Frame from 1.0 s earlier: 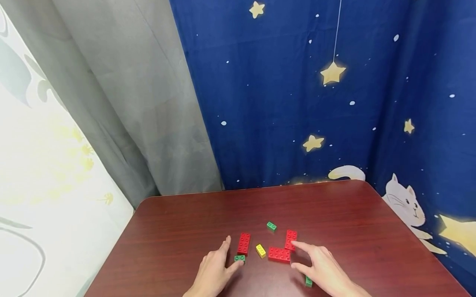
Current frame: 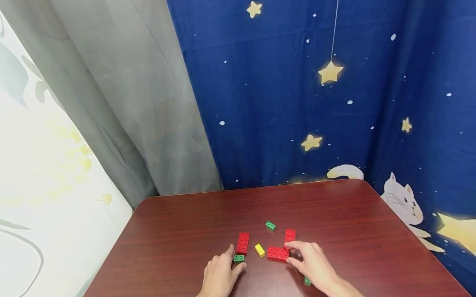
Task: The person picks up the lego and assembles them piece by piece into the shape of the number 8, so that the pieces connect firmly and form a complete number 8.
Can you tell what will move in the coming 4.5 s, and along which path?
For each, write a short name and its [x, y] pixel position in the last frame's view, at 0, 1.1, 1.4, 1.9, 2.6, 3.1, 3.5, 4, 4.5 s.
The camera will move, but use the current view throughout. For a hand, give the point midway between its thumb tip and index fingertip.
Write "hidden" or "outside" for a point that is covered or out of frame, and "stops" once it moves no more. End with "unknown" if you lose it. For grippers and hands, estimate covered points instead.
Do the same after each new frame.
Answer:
large red lego brick: [278, 254] [277, 254] [277, 255] [275, 259] [270, 264] stops
small green lego brick: [239, 258] [242, 259] [242, 258] [242, 258] [238, 262] [241, 263] [246, 260] [251, 261] [254, 259]
left hand: [235, 257] [238, 256] [239, 256] [239, 257] [235, 262] [239, 264] [244, 263] [248, 263] [252, 262]
right hand: [281, 255] [279, 257] [278, 256] [276, 260] [272, 265] stops

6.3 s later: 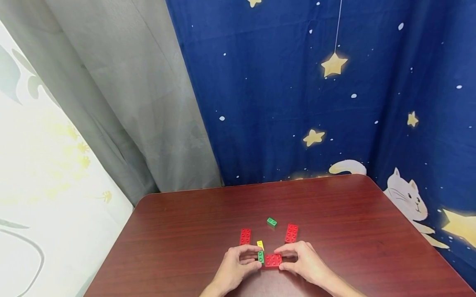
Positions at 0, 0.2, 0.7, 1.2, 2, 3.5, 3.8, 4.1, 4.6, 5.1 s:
right hand: [272, 262] [272, 262] [272, 263] [271, 261] [271, 262] [299, 261] [302, 267] [302, 271] [303, 273] [299, 266]

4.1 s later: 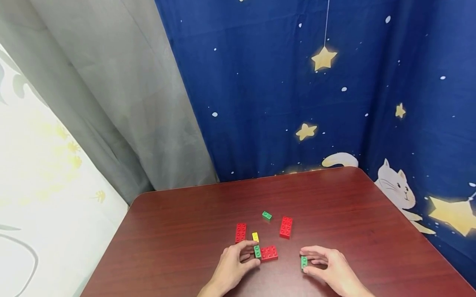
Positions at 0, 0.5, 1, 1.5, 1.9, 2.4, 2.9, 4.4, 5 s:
large red lego brick: [268, 254] [268, 254] [268, 253] [267, 253] [268, 253] [267, 252] [266, 249] [261, 240] [261, 240]
small green lego brick: [257, 252] [257, 251] [257, 251] [257, 251] [258, 250] [258, 248] [257, 246] [253, 238] [253, 237]
small green lego brick: [304, 262] [304, 263] [300, 256] [289, 250] [281, 247] [276, 244] [274, 243] [268, 235] [268, 236]
left hand: [256, 255] [256, 256] [256, 256] [255, 255] [256, 254] [256, 253] [256, 249] [251, 241] [251, 240]
right hand: [296, 261] [297, 263] [294, 257] [284, 251] [275, 248] [270, 245] [267, 244] [262, 237] [262, 237]

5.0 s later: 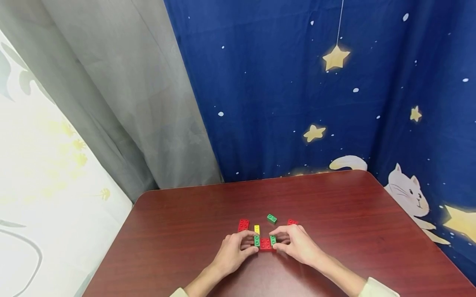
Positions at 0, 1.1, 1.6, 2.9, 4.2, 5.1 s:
left hand: [255, 244] [255, 244] [255, 244] [239, 228] stops

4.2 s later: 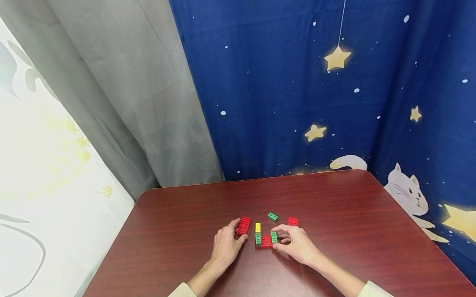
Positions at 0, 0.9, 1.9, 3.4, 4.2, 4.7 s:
large red lego brick: [244, 226] [245, 225] [252, 223] [265, 231] stops
left hand: [239, 229] [239, 229] [245, 225] [255, 233] stops

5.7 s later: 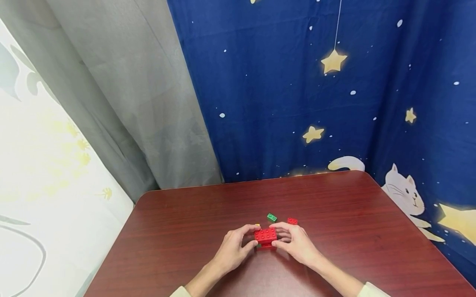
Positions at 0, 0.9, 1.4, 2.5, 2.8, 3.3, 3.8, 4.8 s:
left hand: [255, 236] [255, 235] [255, 236] [255, 236] [255, 237] [256, 236] [256, 235] [252, 222]

